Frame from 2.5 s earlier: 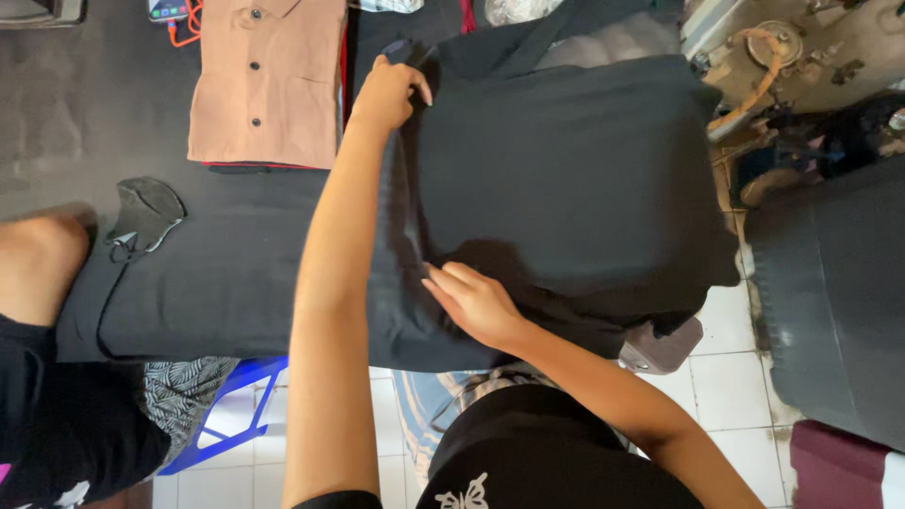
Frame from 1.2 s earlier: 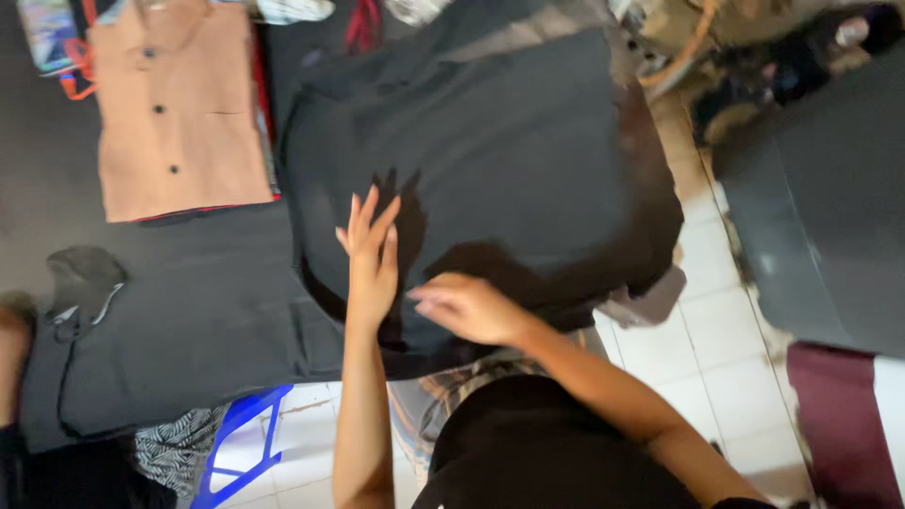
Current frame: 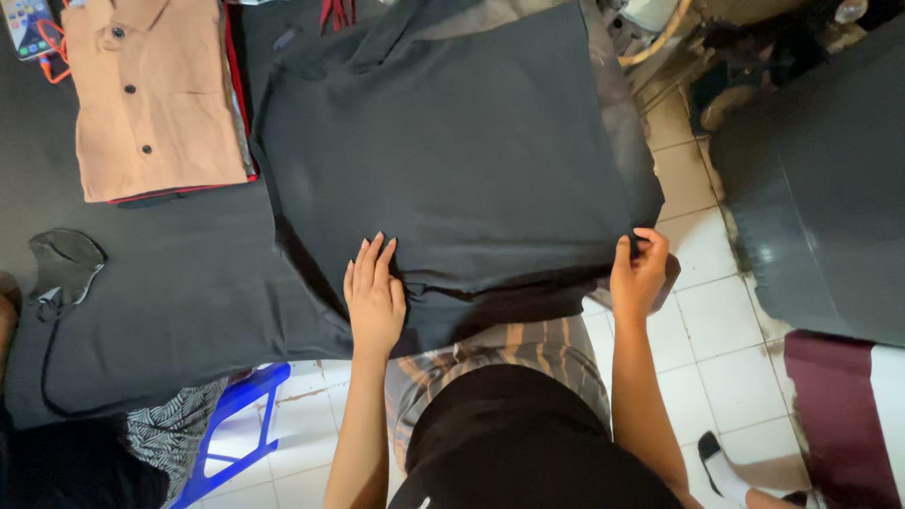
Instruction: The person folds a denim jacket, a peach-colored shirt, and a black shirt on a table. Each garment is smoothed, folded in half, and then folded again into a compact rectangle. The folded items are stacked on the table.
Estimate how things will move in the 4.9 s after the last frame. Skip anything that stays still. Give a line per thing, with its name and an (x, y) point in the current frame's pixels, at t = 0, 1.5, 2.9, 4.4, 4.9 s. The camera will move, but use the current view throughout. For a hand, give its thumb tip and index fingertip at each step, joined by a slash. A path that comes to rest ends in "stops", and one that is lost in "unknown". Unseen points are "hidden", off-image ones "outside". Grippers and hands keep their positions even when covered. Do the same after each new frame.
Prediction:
black shirt: (438, 163) (442, 169) (445, 171) (425, 169) (415, 186)
left hand: (389, 274)/(391, 242) (395, 81)/(368, 41) (382, 185)/(356, 157) (281, 304)/(293, 269) (282, 279)/(276, 260)
right hand: (625, 238)/(642, 227) (519, 80)/(540, 37) (543, 169)/(569, 134) (443, 308)/(423, 290) (436, 248)/(425, 231)

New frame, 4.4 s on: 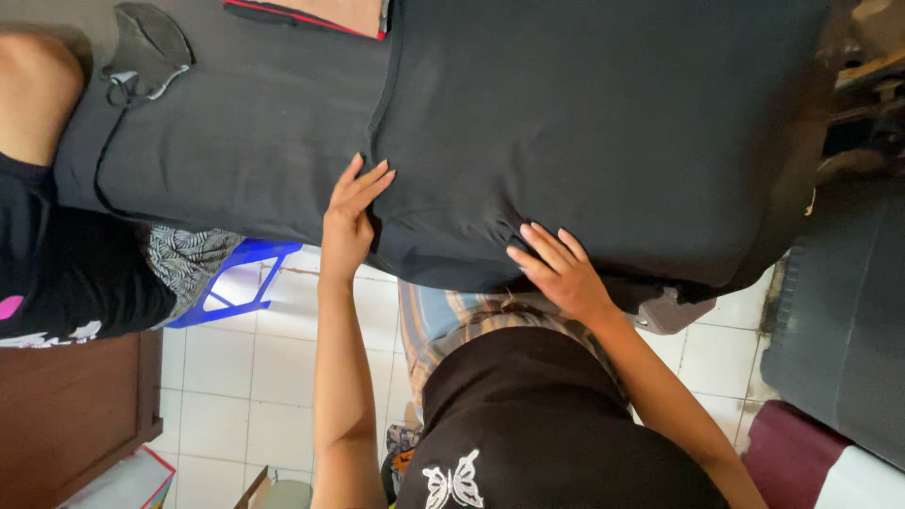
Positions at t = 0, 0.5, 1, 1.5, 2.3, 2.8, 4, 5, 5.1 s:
black shirt: (580, 120) (567, 136) (561, 124) (566, 123) (563, 126) (558, 130) (597, 135) (619, 115) (620, 114)
left hand: (363, 201)/(391, 171) (374, 177)/(378, 154) (379, 164)/(362, 127) (376, 157)/(351, 120) (368, 146)/(347, 126) (366, 145)/(343, 132) (501, 151)/(535, 126) (550, 96)/(552, 90) (549, 95)/(551, 90)
right hand: (523, 274)/(512, 248) (555, 213)/(556, 192) (566, 221)/(579, 192) (660, 69)/(655, 64) (521, 55)/(543, 18) (419, 105)/(415, 86) (689, 252)/(719, 229) (798, 150)/(806, 144) (798, 146)/(812, 141)

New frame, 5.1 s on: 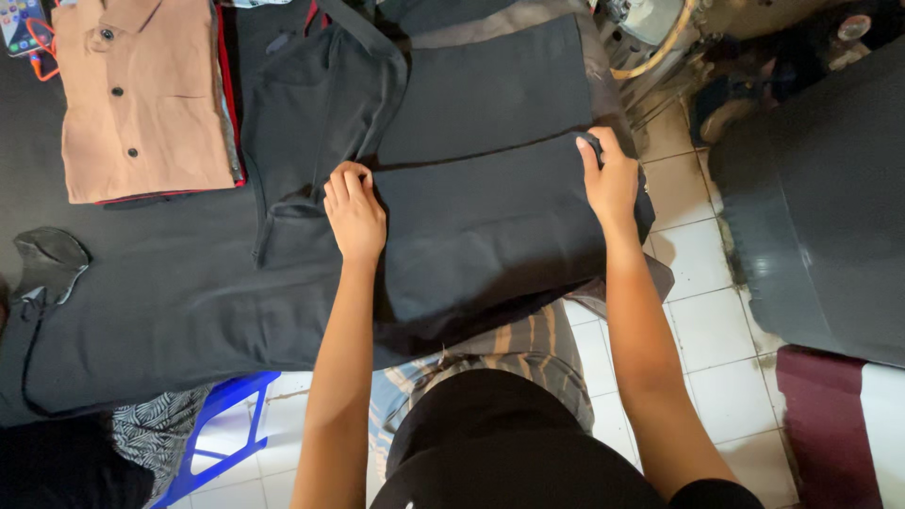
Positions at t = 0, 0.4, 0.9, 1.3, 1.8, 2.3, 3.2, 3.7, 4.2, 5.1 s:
black shirt: (431, 170) (429, 171) (428, 168) (431, 170) (418, 176) (408, 186) (404, 181) (411, 169) stops
left hand: (367, 178)/(366, 173) (367, 177)/(366, 173) (370, 174)/(366, 170) (398, 186)/(387, 165) (465, 244)/(454, 205) (282, 274)/(243, 261) (303, 221)/(245, 219) (295, 218)/(238, 215) (295, 219)/(238, 214) (292, 221)/(272, 199)
right hand: (582, 140)/(592, 132) (592, 152)/(609, 128) (589, 156)/(604, 142) (597, 153)/(612, 141) (527, 185)/(534, 158) (525, 184)/(533, 158) (392, 235)/(400, 198) (332, 126)/(303, 99) (330, 89)/(336, 79) (320, 103)/(301, 54)

